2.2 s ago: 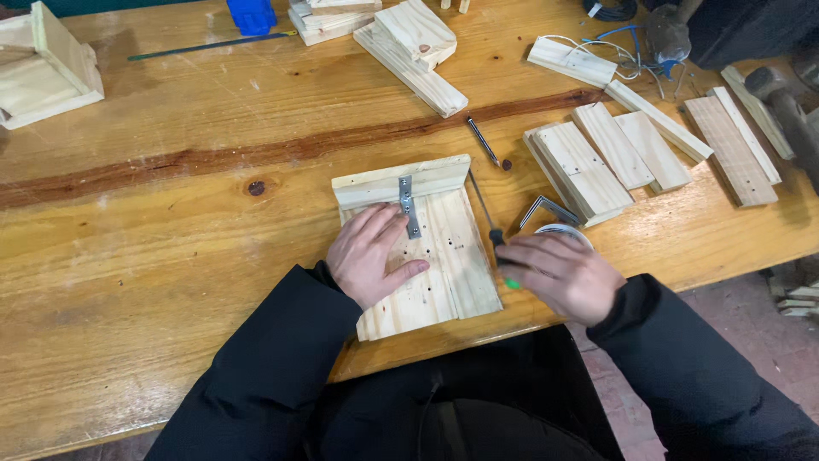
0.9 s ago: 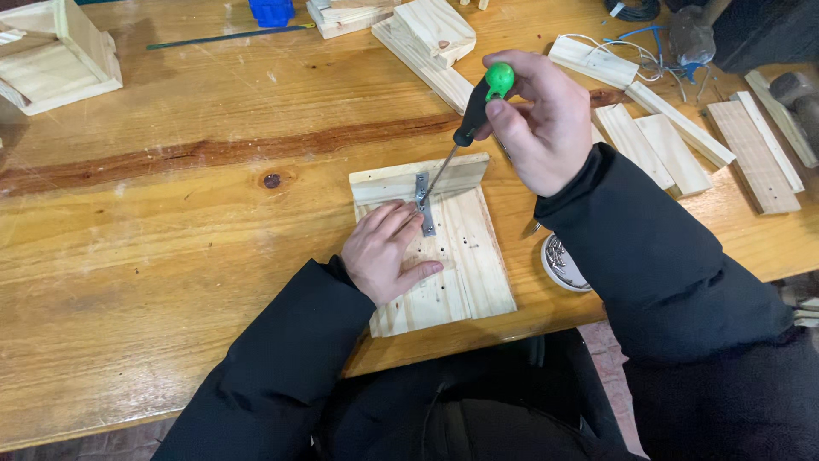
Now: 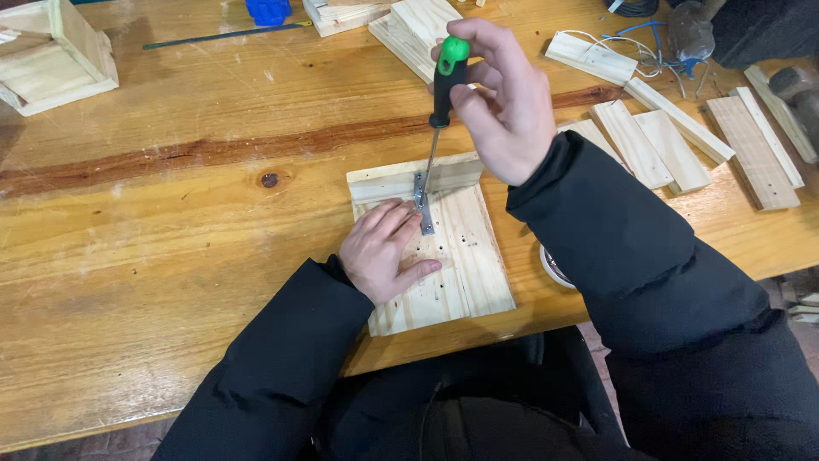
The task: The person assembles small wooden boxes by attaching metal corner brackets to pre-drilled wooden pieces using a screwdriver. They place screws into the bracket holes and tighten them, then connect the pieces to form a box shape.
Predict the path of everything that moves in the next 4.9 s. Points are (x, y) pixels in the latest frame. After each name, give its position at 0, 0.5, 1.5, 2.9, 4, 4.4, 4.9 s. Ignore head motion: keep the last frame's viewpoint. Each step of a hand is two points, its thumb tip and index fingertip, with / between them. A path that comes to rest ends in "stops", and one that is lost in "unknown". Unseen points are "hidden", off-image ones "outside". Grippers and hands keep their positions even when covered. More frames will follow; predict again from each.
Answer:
screwdriver with black and green handle: (439, 122) (441, 124) (432, 136) (441, 135) (434, 142) (430, 143) (426, 145)
right hand: (464, 92)/(455, 34) (472, 95)/(452, 37) (455, 110)/(431, 67) (425, 118)/(452, 73) (444, 132)/(446, 83) (430, 140)/(442, 88) (417, 141)/(431, 89)

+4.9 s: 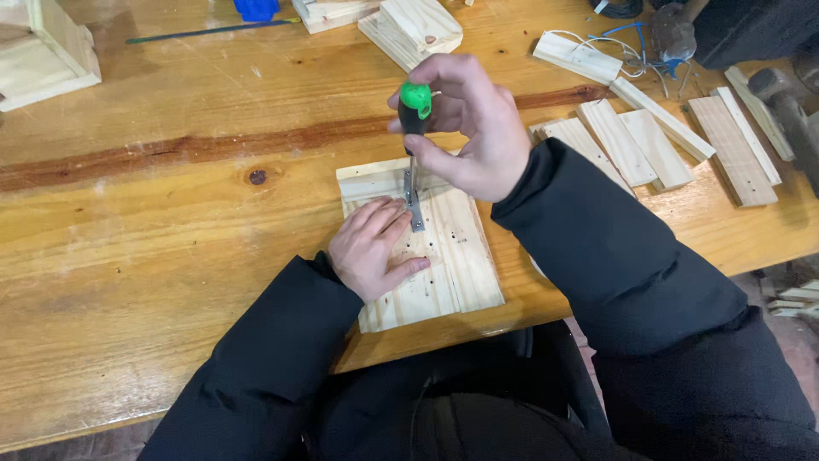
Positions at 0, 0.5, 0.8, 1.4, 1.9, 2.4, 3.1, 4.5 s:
screwdriver with black and green handle: (413, 141) (411, 138) (421, 126) (525, 156) (519, 215) (497, 232) (491, 223) (491, 223)
wooden panel with bracketed side wall: (418, 242) (420, 244) (419, 244) (420, 241) (419, 238) (414, 229) (397, 208) (394, 179)
left hand: (427, 264)/(409, 214) (428, 265)/(409, 216) (428, 268)/(412, 219) (432, 294)/(422, 235) (431, 338)/(433, 253) (421, 314)/(424, 246) (419, 286)/(409, 227) (409, 257)/(401, 213)
right hand: (405, 137)/(418, 85) (400, 136)/(416, 76) (408, 120)/(434, 59) (539, 151)/(587, 101) (522, 235)/(540, 234) (496, 256)/(507, 241) (473, 274)/(473, 252) (469, 261)/(465, 236)

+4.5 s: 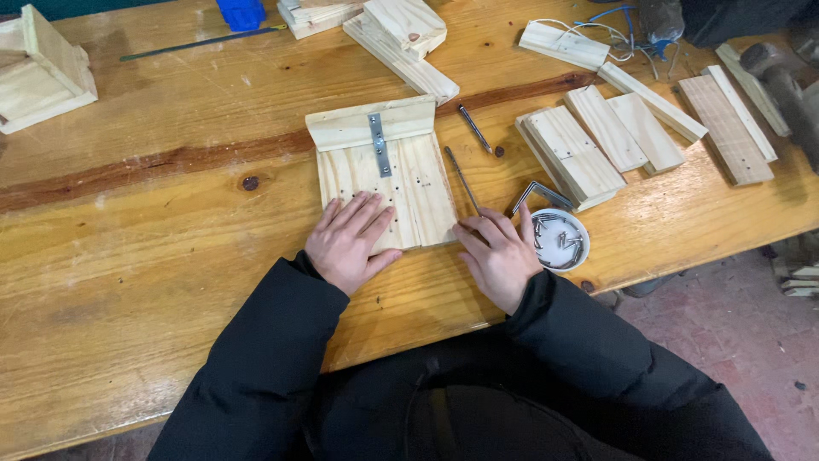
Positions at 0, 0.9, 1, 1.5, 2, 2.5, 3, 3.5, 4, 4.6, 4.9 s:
pre-drilled wooden side piece: (573, 154) (575, 151) (574, 151) (444, 258) (427, 284) (431, 283) (437, 283) (440, 285) (441, 284) (432, 289) (431, 287)
metal corner bracket: (534, 188) (534, 188) (534, 188) (534, 188) (534, 188) (534, 188) (531, 190) (521, 200) (492, 239) (452, 252) (471, 241)
left hand: (401, 253)/(392, 210) (473, 267)/(461, 241) (468, 266)/(457, 243) (417, 298)/(396, 205) (400, 315)/(392, 268) (406, 304)/(396, 261) (424, 307)/(417, 269) (435, 300)/(420, 270) (449, 285)/(442, 253) (425, 265)/(414, 277) (445, 325)/(424, 260)
right hand: (461, 254)/(456, 230) (567, 194)/(614, 155) (571, 191)/(617, 152) (477, 293)/(474, 225) (462, 308)/(453, 257) (494, 264)/(496, 231) (519, 205)/(523, 201) (530, 192)/(524, 197) (497, 228)/(497, 222) (461, 258)/(460, 242) (478, 246)/(479, 233)

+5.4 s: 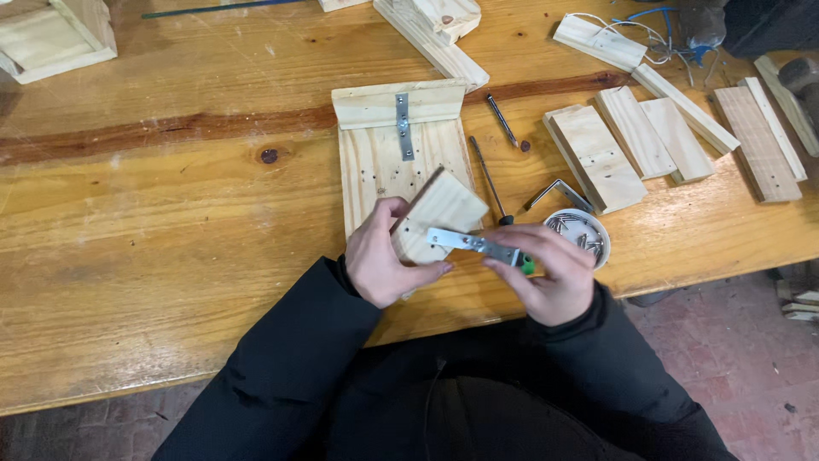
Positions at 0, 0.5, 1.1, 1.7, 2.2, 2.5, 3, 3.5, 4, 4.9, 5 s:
pre-drilled wooden side piece: (433, 228) (439, 229) (439, 231) (437, 231) (449, 225) (465, 225) (460, 227) (464, 228) (462, 224) stops
metal corner bracket: (476, 243) (461, 239) (454, 241) (452, 241) (470, 234) (486, 235) (481, 237) (481, 240) (460, 236) stops
small metal screw: hidden hidden hidden hidden hidden hidden (586, 241) (497, 253) (473, 239) stops
left hand: (445, 269)/(407, 210) (442, 245)/(421, 199) (439, 243)/(429, 214) (438, 241)/(427, 214) (450, 234)/(439, 210) (466, 231)/(455, 209) (464, 235)/(453, 213) (464, 236)/(452, 213) (462, 239)/(452, 215) (458, 235)/(447, 211) (455, 236)/(444, 212)
right hand: (482, 255)/(490, 240) (463, 251)/(466, 246) (460, 247)/(461, 243) (458, 249)/(460, 241) (585, 241)/(585, 238) (585, 243)/(588, 237) (589, 238)/(596, 234) (496, 254)/(500, 247) (488, 236)/(482, 234) (474, 234)/(479, 232) (471, 233)/(481, 231)

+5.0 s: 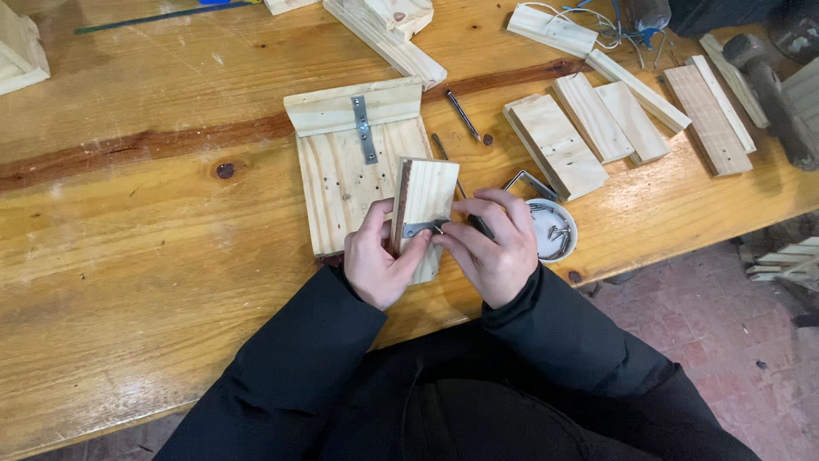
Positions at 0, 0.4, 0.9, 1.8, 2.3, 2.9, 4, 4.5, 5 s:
screwdriver with black and green handle: (463, 196) (463, 196) (463, 196) (501, 217) (501, 245) (502, 245) (494, 256) (493, 245) (483, 228)
pre-drilled wooden side piece: (424, 218) (423, 220) (409, 215) (363, 192) (363, 187) (364, 186) (362, 184) (354, 185) (338, 178)
metal corner bracket: (424, 229) (421, 230) (431, 225) (382, 203) (379, 200) (380, 199) (381, 197) (375, 194) (360, 186)
small metal screw: (439, 229) (433, 229) (424, 226) (377, 205) (375, 203) (376, 202) (379, 202) (373, 199) (357, 190)
left hand: (423, 233)/(409, 210) (421, 235)/(409, 209) (407, 229)/(397, 199) (364, 210)/(344, 178) (366, 206)/(341, 177) (367, 207)/(342, 177) (364, 208)/(347, 177) (358, 204)/(344, 174) (345, 204)/(323, 175)
right hand: (438, 229)/(447, 226) (440, 233)/(440, 230) (503, 233)/(495, 212) (518, 235)/(520, 214) (528, 251)/(519, 240) (524, 255)/(516, 240) (505, 276)/(513, 255) (502, 263)/(518, 240) (490, 243)/(507, 216)

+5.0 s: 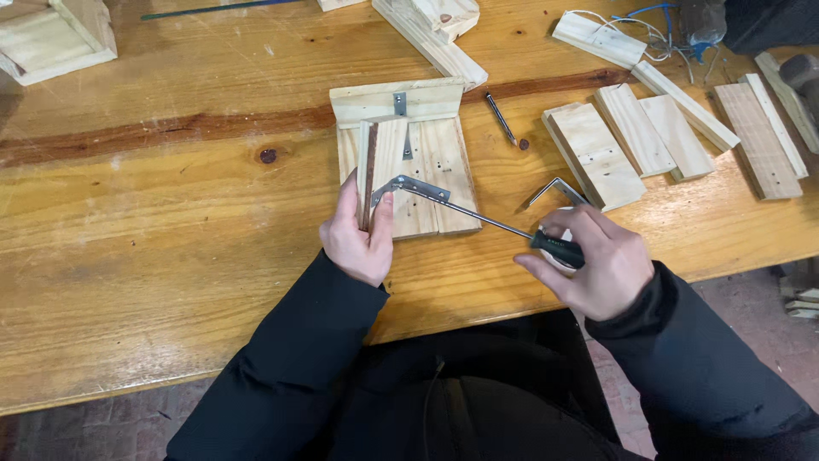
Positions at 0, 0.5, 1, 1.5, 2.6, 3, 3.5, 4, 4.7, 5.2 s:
screwdriver with black and green handle: (520, 233) (500, 229) (501, 230) (503, 229) (503, 236) (499, 236) (502, 237) (502, 238) (497, 230) (499, 237)
pre-drilled wooden side piece: (381, 173) (361, 169) (364, 171) (363, 170) (372, 173) (369, 172) (371, 173) (366, 172) (359, 170) (375, 175)
metal corner bracket: (402, 182) (383, 176) (385, 178) (385, 178) (389, 179) (387, 179) (390, 179) (387, 177) (382, 175) (388, 183)
small metal screw: (398, 186) (380, 182) (381, 184) (380, 184) (386, 184) (383, 184) (385, 184) (383, 183) (377, 181) (383, 188)
left hand: (386, 198)/(367, 169) (368, 192)/(346, 164) (370, 194)/(350, 166) (369, 193)/(350, 167) (374, 195)/(359, 165) (372, 193)/(356, 164) (375, 195)/(359, 165) (371, 197)/(354, 167) (366, 194)/(348, 165) (374, 199)/(358, 170)
right hand: (524, 249)/(545, 224) (502, 250)/(522, 225) (500, 252)/(517, 219) (516, 237)/(528, 234) (515, 244)/(525, 246) (508, 248)/(513, 237) (508, 249)/(512, 228) (501, 257)/(505, 222) (507, 238)/(513, 229) (512, 247)/(504, 244)

